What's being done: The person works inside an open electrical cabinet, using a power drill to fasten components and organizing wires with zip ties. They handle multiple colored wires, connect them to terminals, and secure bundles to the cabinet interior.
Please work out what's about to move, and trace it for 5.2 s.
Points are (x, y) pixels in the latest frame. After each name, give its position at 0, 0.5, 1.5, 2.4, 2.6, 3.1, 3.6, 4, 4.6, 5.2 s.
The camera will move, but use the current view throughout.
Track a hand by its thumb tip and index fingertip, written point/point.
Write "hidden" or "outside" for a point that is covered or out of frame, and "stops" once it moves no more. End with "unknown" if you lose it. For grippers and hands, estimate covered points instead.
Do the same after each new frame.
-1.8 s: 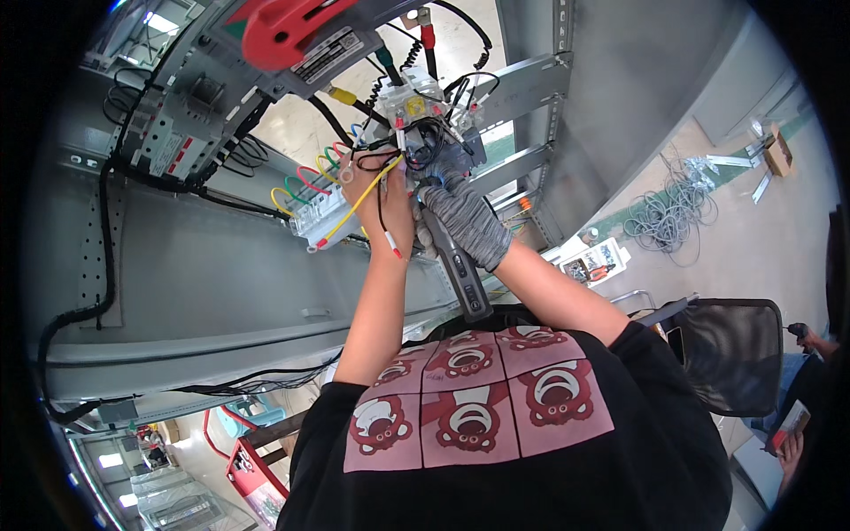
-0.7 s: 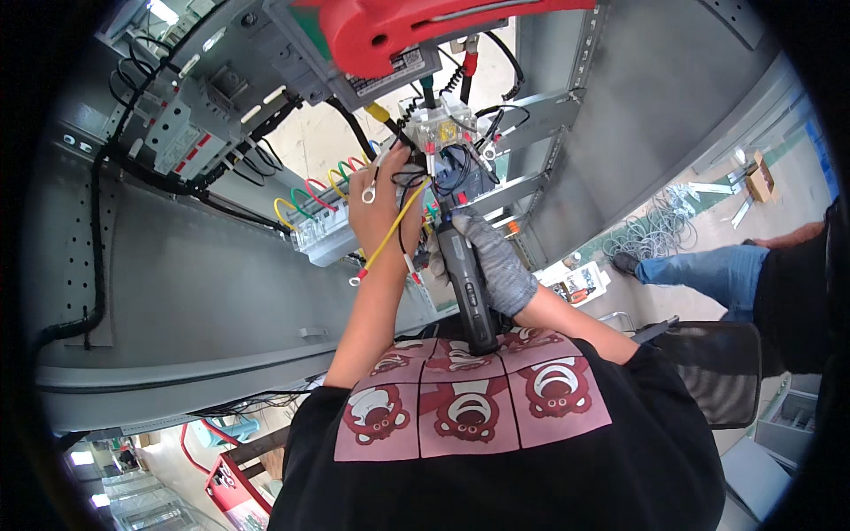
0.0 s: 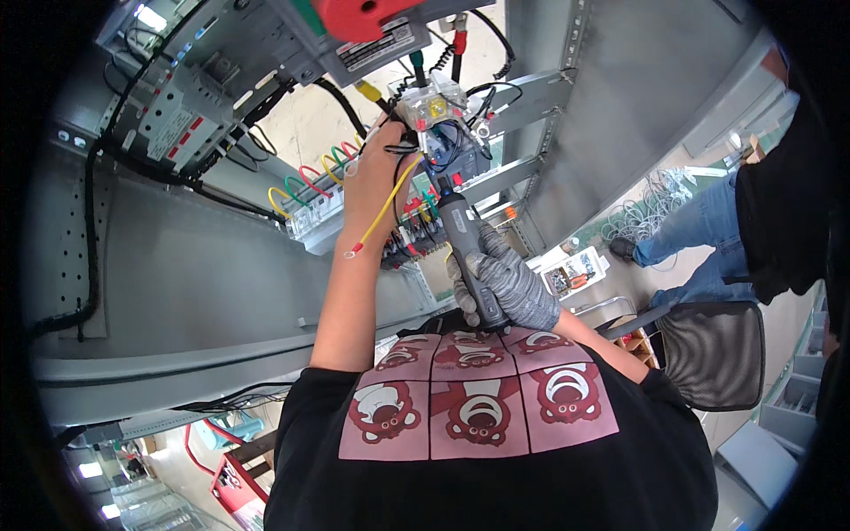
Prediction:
dark gray cordless electric screwdriver: (469, 258) (476, 249) (483, 244) (485, 238) (483, 241) (491, 232) (494, 231) (496, 236) (495, 233) (491, 241)
yellow wire with red ring terminal: (388, 202) (388, 202) (388, 202) (388, 202) (382, 174) (407, 205) (416, 165) (362, 123) (380, 167) (366, 155)
thin black wire with white sleeve and red ring terminal: (396, 206) (396, 206) (396, 206) (396, 206) (390, 203) (376, 195) (362, 166) (351, 143) (368, 157) (382, 170)
left hand: (418, 155)/(404, 133) (411, 157)/(397, 133) (427, 148)/(399, 138) (397, 160)/(402, 147) (394, 155)/(397, 142) (420, 171)/(417, 151) (437, 150)/(416, 144) (387, 103)/(390, 106) (415, 163)/(406, 136) (421, 147)/(409, 132)
right hand: (469, 260)/(458, 229) (479, 251)/(464, 220) (483, 249)/(467, 216) (478, 256)/(486, 188) (474, 256)/(479, 187) (480, 246)/(484, 179) (481, 253)/(484, 191) (480, 254)/(482, 194) (480, 253)/(487, 197) (478, 255)/(472, 219)

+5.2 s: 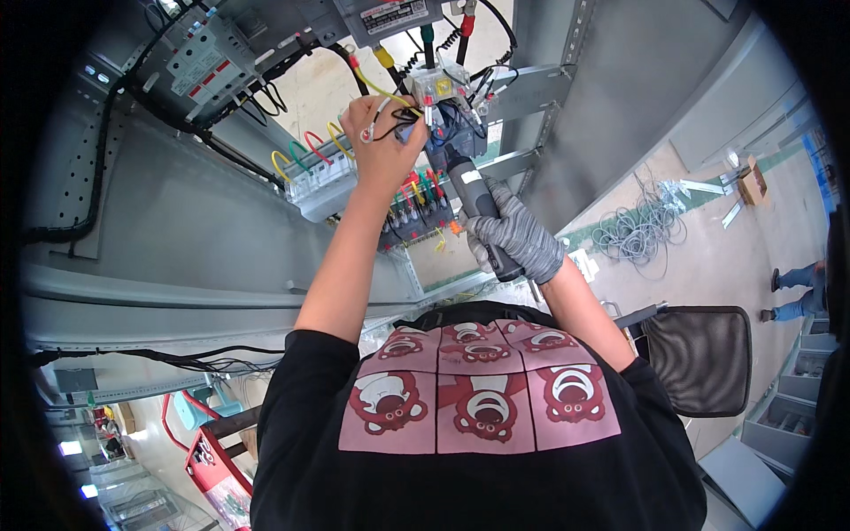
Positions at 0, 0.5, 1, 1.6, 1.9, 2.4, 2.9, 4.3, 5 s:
thin black wire with white sleeve and red ring terminal: (385, 134) (398, 140) (398, 140) (398, 140) (398, 140) (398, 140) (398, 140) (407, 144) (407, 136)
left hand: (422, 122)/(412, 107) (423, 125)/(416, 106) (420, 127)/(415, 107) (417, 126)/(413, 107) (417, 127)/(413, 110) (417, 127)/(410, 110) (420, 128)/(413, 110) (413, 122)/(418, 128) (410, 123)/(416, 127)
right hand: (469, 226)/(466, 194) (481, 211)/(472, 191) (489, 235)/(475, 183) (479, 220)/(468, 179) (477, 215)/(471, 179) (478, 213)/(466, 192) (470, 216)/(468, 176) (472, 227)/(487, 201) (472, 226)/(478, 204)

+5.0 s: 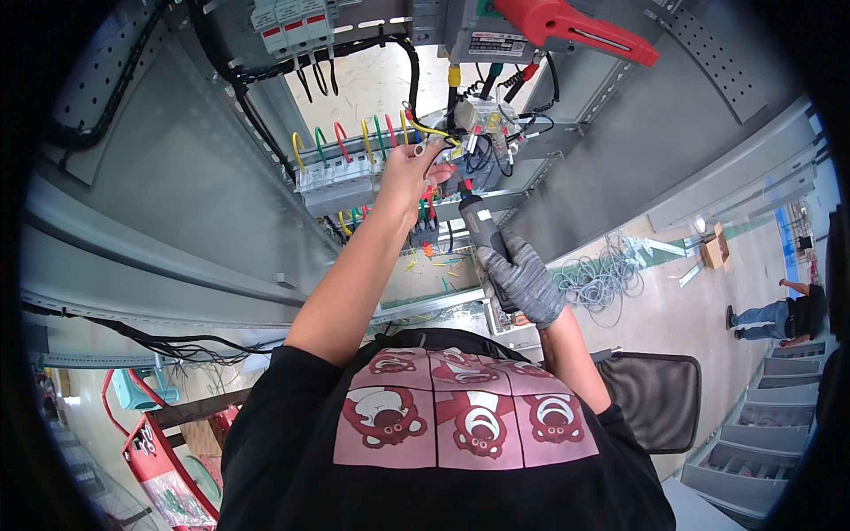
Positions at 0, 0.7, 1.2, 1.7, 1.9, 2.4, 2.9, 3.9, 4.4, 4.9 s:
dark gray cordless electric screwdriver: (489, 247) (488, 245) (488, 245) (484, 245) (483, 246) (483, 248) (481, 248) (470, 301) (473, 295) (526, 311)
left hand: (437, 143)/(439, 148) (430, 143)/(436, 146) (436, 145)/(437, 150) (435, 138)/(436, 152) (436, 138)/(435, 152) (428, 144)/(434, 146) (422, 146)/(426, 149) (429, 195)/(423, 174) (435, 190)/(424, 171) (416, 179)/(438, 178)
right hand: (480, 253)/(483, 234) (482, 253)/(483, 232) (488, 263)/(475, 239) (482, 264)/(473, 227) (481, 263)/(474, 227) (478, 265)/(474, 223) (478, 267)/(477, 223) (447, 266)/(458, 212) (448, 231)/(447, 187) (505, 250)/(500, 201)

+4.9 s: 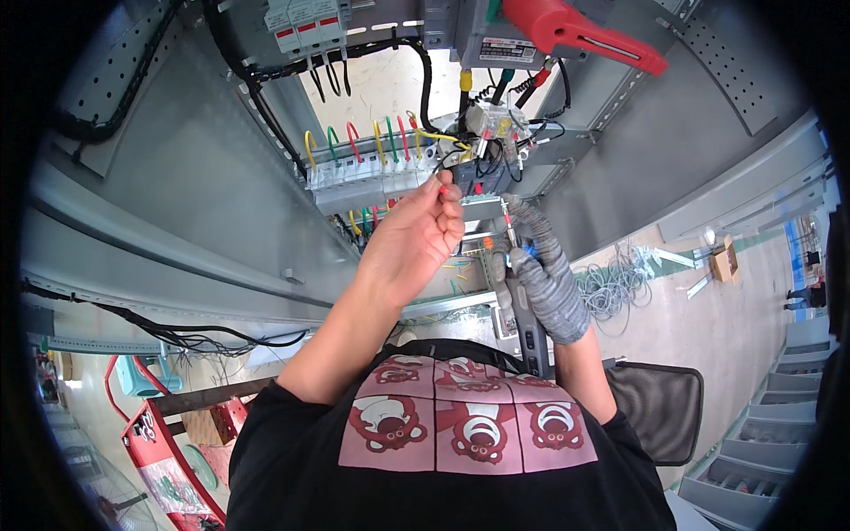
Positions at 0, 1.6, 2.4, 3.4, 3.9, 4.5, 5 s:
dark gray cordless electric screwdriver: (529, 316) (497, 321) (493, 327) (502, 330) (496, 334) (503, 337) (502, 338)
yellow wire with red ring terminal: (440, 137) (440, 137) (457, 144) (439, 158) (444, 186) (439, 187) (431, 180)
thin black wire with white sleeve and red ring terminal: (444, 159) (455, 176) (435, 184) (440, 186) (441, 205) (443, 198) (439, 192)
left hand: (424, 181)/(446, 181) (466, 220)/(464, 215) (433, 156)/(461, 134) (417, 182)/(417, 170) (438, 223)/(444, 220) (432, 228)/(441, 220) (408, 220)/(429, 205)
right hand: (510, 254)/(507, 205) (479, 268)/(472, 228) (475, 283)/(463, 243) (481, 288)/(468, 243) (473, 291)/(461, 252) (484, 287)/(472, 246) (481, 286)/(469, 248)

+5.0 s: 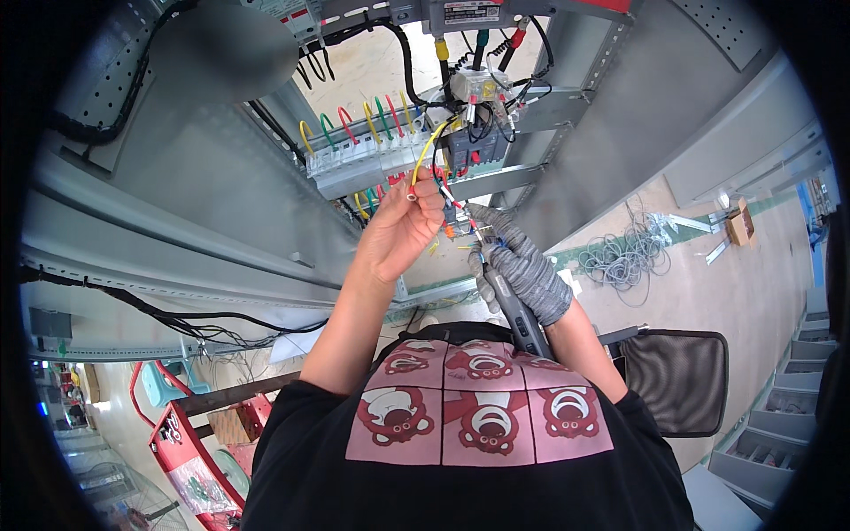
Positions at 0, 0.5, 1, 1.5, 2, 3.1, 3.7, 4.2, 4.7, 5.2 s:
dark gray cordless electric screwdriver: (513, 303) (512, 302) (515, 302) (511, 300) (515, 302) (520, 309) (515, 308) (508, 307) (505, 297) (496, 295)
yellow wire with red ring terminal: (425, 150) (406, 139) (406, 139) (406, 139) (407, 133) (419, 150) (438, 162) (437, 154) (445, 157) (432, 173)
left hand: (404, 189)/(424, 173) (453, 193)/(447, 199) (428, 198)/(425, 199) (419, 196)/(420, 189) (373, 148)/(403, 156) (396, 184)/(418, 168) (444, 211)/(434, 207) (461, 195)/(445, 196) (467, 197)/(452, 197) (426, 149)/(428, 128)
right hand: (485, 251)/(471, 215) (483, 250)/(470, 216) (488, 246)/(476, 210) (486, 254)/(469, 213) (482, 253)/(466, 207) (495, 255)/(481, 211) (488, 259)/(472, 220) (482, 254)/(468, 215) (480, 242)/(465, 207) (467, 246)/(452, 215)

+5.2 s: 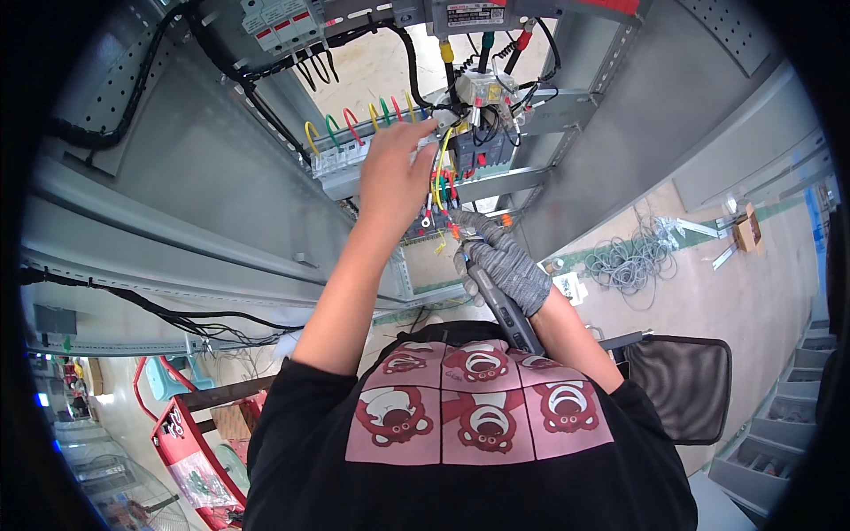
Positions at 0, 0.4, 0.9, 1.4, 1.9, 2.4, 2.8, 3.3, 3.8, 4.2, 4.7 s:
dark gray cordless electric screwdriver: (499, 299) (501, 301) (504, 308) (504, 298) (500, 283) (482, 257) (476, 253) (475, 243) (482, 255) (491, 269) (497, 279)
yellow wire with red ring terminal: (437, 175) (444, 181) (441, 174) (441, 162) (438, 160) (414, 139) (419, 138) (417, 142) (413, 141) (420, 146) (423, 145)
thin black wire with white sleeve and red ring terminal: (432, 173) (433, 167) (434, 162) (443, 154) (448, 153) (427, 132) (428, 129) (425, 132) (425, 133) hidden hidden
left hand: (431, 151)/(433, 130) (445, 166)/(450, 140) (440, 205)/(441, 199) (455, 202)/(457, 189) (459, 201)/(457, 191) (442, 163)/(437, 155) (439, 159)/(436, 151) (437, 160)/(435, 152) (442, 160)/(436, 160) (448, 174)/(444, 171) (457, 176)/(452, 170)
right hand: (471, 249)/(457, 218) (471, 254)/(457, 225) (479, 257)/(464, 226) (482, 240)/(470, 210) (481, 224)/(471, 197) (460, 182)/(455, 156) (458, 182)/(453, 176) (468, 244)/(468, 225) (477, 257)/(477, 237) (486, 269)/(484, 249) (491, 282)/(488, 266)

